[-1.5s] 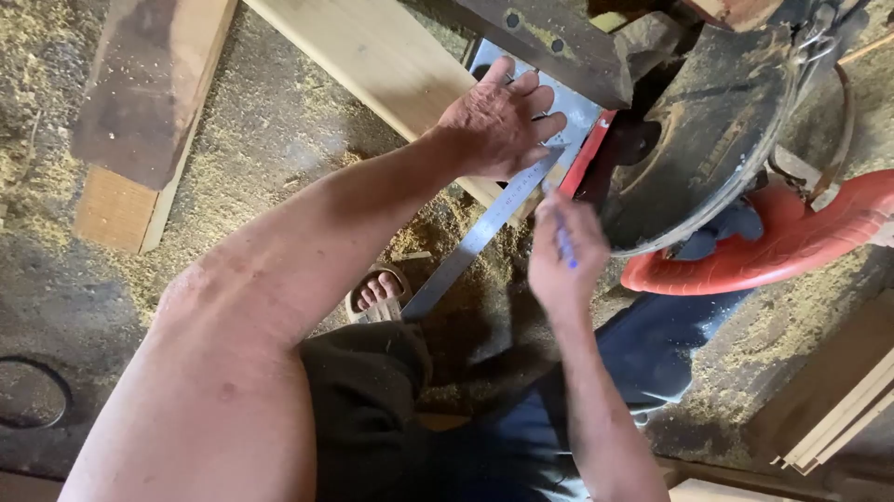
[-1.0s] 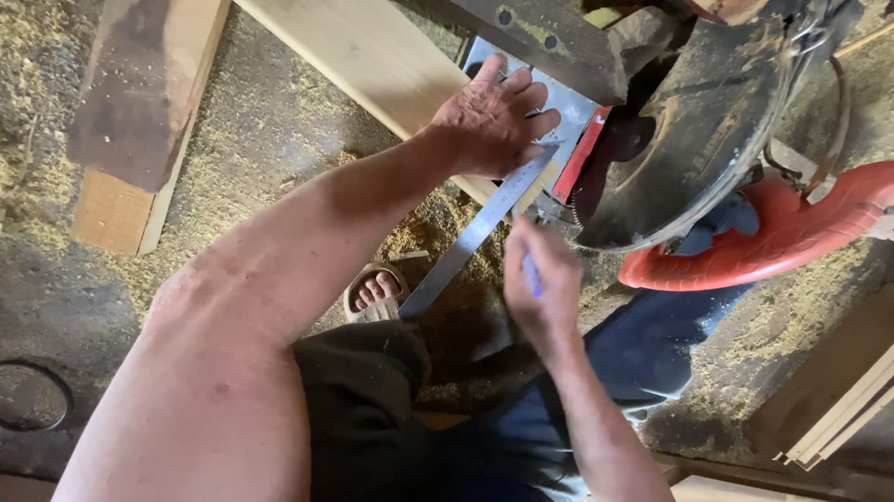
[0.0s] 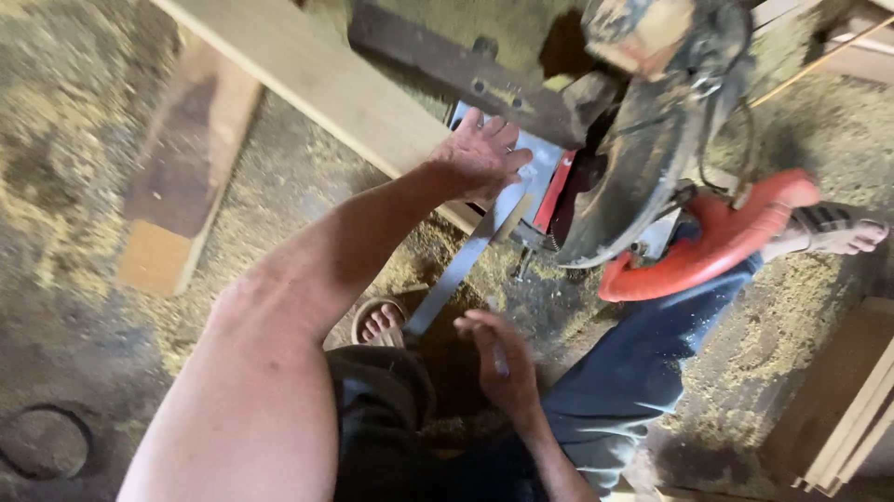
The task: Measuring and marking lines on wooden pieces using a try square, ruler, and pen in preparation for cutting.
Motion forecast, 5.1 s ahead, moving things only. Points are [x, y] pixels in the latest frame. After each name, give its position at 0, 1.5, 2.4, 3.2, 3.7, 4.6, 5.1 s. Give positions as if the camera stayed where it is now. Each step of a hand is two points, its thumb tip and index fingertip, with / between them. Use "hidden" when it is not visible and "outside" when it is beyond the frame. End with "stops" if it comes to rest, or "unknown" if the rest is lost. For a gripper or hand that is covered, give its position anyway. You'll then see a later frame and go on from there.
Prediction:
carved pale wooden post: [314, 72] [290, 46] [284, 90] [300, 91] stops
steel try square: [478, 244] [537, 229] [533, 235] [473, 214] [505, 176] [519, 181] [518, 182]
blue ballpoint pen: [500, 358] [510, 268] [509, 272] [471, 262] [506, 269] [526, 251] [526, 250]
left hand: [522, 182]/[522, 161] [357, 157]/[407, 78] [359, 181]/[390, 111] [493, 178]/[495, 149] [514, 107]/[509, 90] [515, 126]/[524, 90] [516, 130]/[522, 94]
right hand: [478, 332]/[467, 316] [490, 246]/[514, 231] [487, 238]/[499, 244] [439, 250]/[452, 249] [481, 251]/[512, 231] [502, 239]/[514, 219] [503, 238]/[513, 219]

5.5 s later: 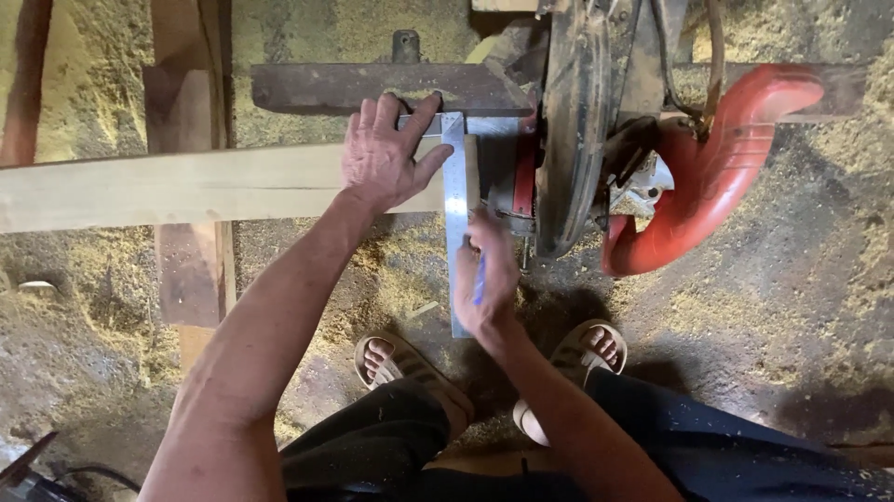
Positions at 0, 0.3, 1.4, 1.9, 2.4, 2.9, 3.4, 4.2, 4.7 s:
steel try square: [457, 206] [456, 210] outside [412, 156] [445, 125] stops
blue ballpoint pen: [481, 276] [504, 225] [497, 250] [497, 237] [495, 235] [494, 235] [498, 233] [481, 214] [502, 199]
left hand: [448, 147]/[431, 97] [446, 150]/[434, 102] outside/[51, 136] [411, 251]/[418, 245] [445, 233]/[449, 207] stops
right hand: [466, 241]/[466, 226] [487, 191]/[490, 159] [483, 228]/[482, 220] [470, 230]/[475, 224] [471, 215]/[481, 220] [470, 215]/[478, 221] [479, 204]/[482, 192] [457, 206]/[457, 200] [470, 195]/[469, 203]

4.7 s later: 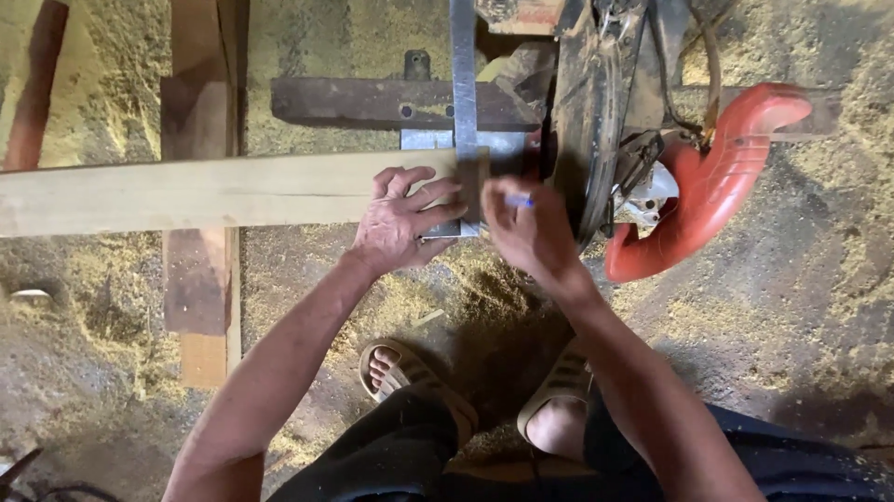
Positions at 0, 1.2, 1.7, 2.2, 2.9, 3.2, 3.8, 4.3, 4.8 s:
carved pale wooden post: [237, 191] [237, 191] [245, 187] [241, 202] [247, 232] [254, 227] [253, 235] [244, 238] [245, 245]
steel try square: [465, 132] [433, 274] [615, 312] [660, 312] [653, 316] [639, 325] [575, 310] [487, 261] [486, 271]
blue ballpoint pen: [517, 201] [480, 323] [654, 399] [679, 381] [676, 394] [667, 399] [609, 384] [501, 304] [502, 311]
left hand: [462, 234]/[464, 211] [456, 336]/[454, 322] [281, 240]/[293, 143] [317, 245]/[312, 159] [344, 259]/[308, 216] [345, 273]/[312, 215] [346, 278]/[324, 216] [342, 277]/[326, 212] [336, 277]/[330, 203]
right hand: [486, 197]/[484, 206] [470, 319]/[464, 309] [568, 353]/[566, 350] [629, 351]/[627, 343] [623, 356]/[617, 353] [620, 359]/[610, 353] [562, 355]/[562, 349] [480, 289]/[478, 274] [478, 298]/[477, 286]

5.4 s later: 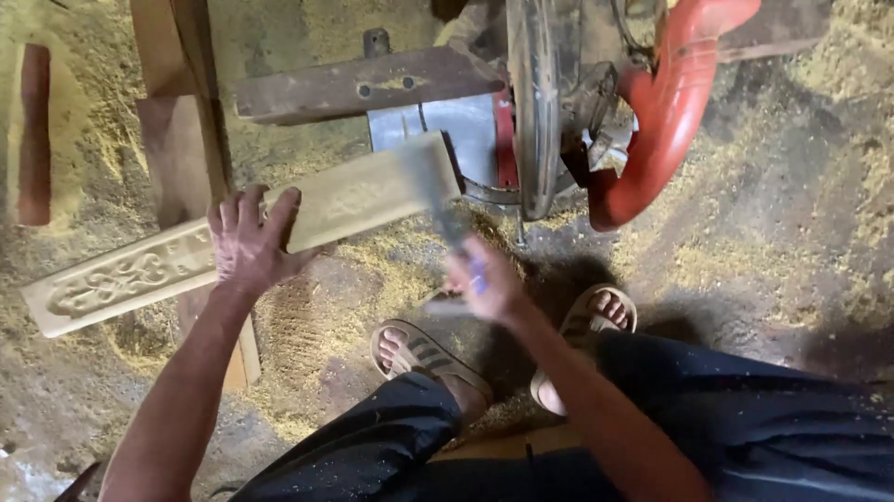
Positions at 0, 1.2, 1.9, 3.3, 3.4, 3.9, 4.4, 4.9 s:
steel try square: [450, 230] [366, 214] [438, 195] stops
blue ballpoint pen: [475, 272] [457, 315] [501, 259] [508, 255] [508, 255] [506, 250] [469, 170] [460, 166]
left hand: [319, 243]/[296, 188] [290, 164]/[272, 141] [410, 129]/[393, 98] stops
right hand: [450, 260]/[446, 242] [433, 306]/[444, 294] [480, 236]/[481, 224] [484, 230]/[484, 216] [485, 228]/[485, 212] [492, 228]/[492, 198] [437, 153]/[423, 132] [432, 153]/[420, 128]

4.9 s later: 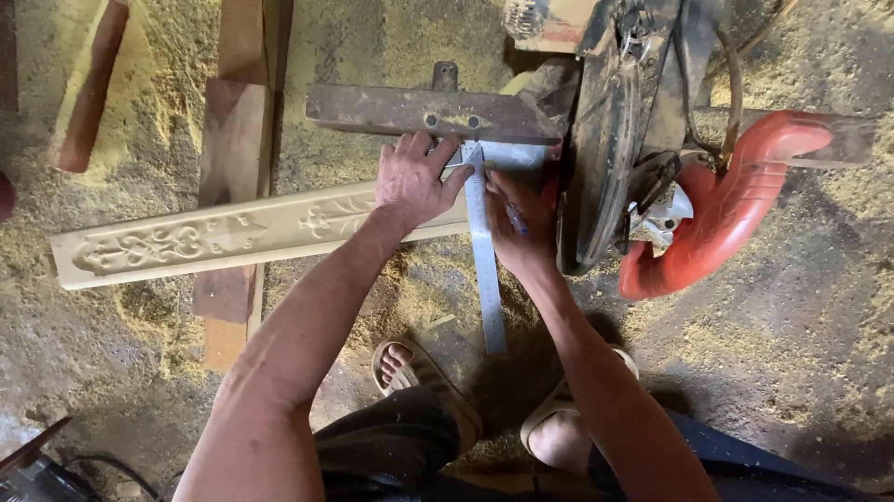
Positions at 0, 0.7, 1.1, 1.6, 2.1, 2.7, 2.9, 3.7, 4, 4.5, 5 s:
carved pale wooden post: [274, 229] [274, 229] [274, 229] [274, 229] [274, 229] [274, 229] [273, 228] [279, 255] [282, 261] [298, 256] [299, 263]
steel try square: [481, 234] [481, 236] [482, 236] [481, 237] [467, 282] [495, 329] [490, 323] hidden hidden [489, 340] [489, 340]
blue ballpoint pen: [511, 213] [511, 240] [507, 206] [508, 210] [515, 368] [500, 369] [494, 363] [451, 312] [440, 299] [441, 294] [450, 307]
left hand: [469, 168]/[458, 141] [468, 167]/[456, 143] [470, 166]/[457, 142] [471, 170]/[457, 141] [455, 215]/[443, 198] [354, 270]/[347, 189] [349, 265]/[343, 181] [338, 261]/[346, 230] [330, 268]/[348, 254] [338, 266]/[348, 249] [341, 276]/[348, 264]
right hand: [487, 196]/[481, 170] [492, 223]/[482, 226] [482, 185]/[481, 174] [483, 200]/[476, 197] [480, 337]/[500, 316] [492, 352]/[501, 333] [493, 348]/[499, 334] [443, 300]/[433, 278] [434, 296]/[416, 272] [440, 310]/[410, 271] [434, 325]/[412, 286]

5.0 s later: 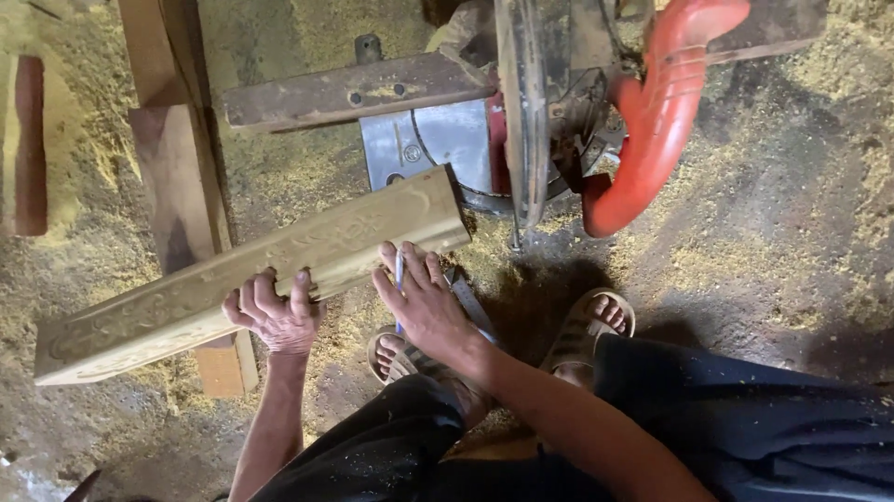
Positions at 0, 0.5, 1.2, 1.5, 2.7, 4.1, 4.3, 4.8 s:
carved pale wooden post: [258, 276] [260, 276] [256, 234] [253, 233] [235, 238] [257, 305] [239, 319] [255, 314]
blue ballpoint pen: [400, 286] [399, 285] [431, 272] [447, 274] [528, 275] stops
left hand: [301, 279]/[299, 266] [309, 279]/[304, 266] [299, 265]/[271, 180] [296, 264]/[271, 178] [296, 274]/[263, 185] [205, 348]/[182, 265] [177, 355]/[162, 271] [196, 354]/[171, 278]
right hand: [403, 308]/[367, 273] [392, 310]/[376, 273] [426, 301]/[415, 257] [434, 298]/[435, 274] [415, 247]/[436, 236] [363, 389]/[372, 322] [366, 421]/[362, 348] [369, 406]/[363, 339]

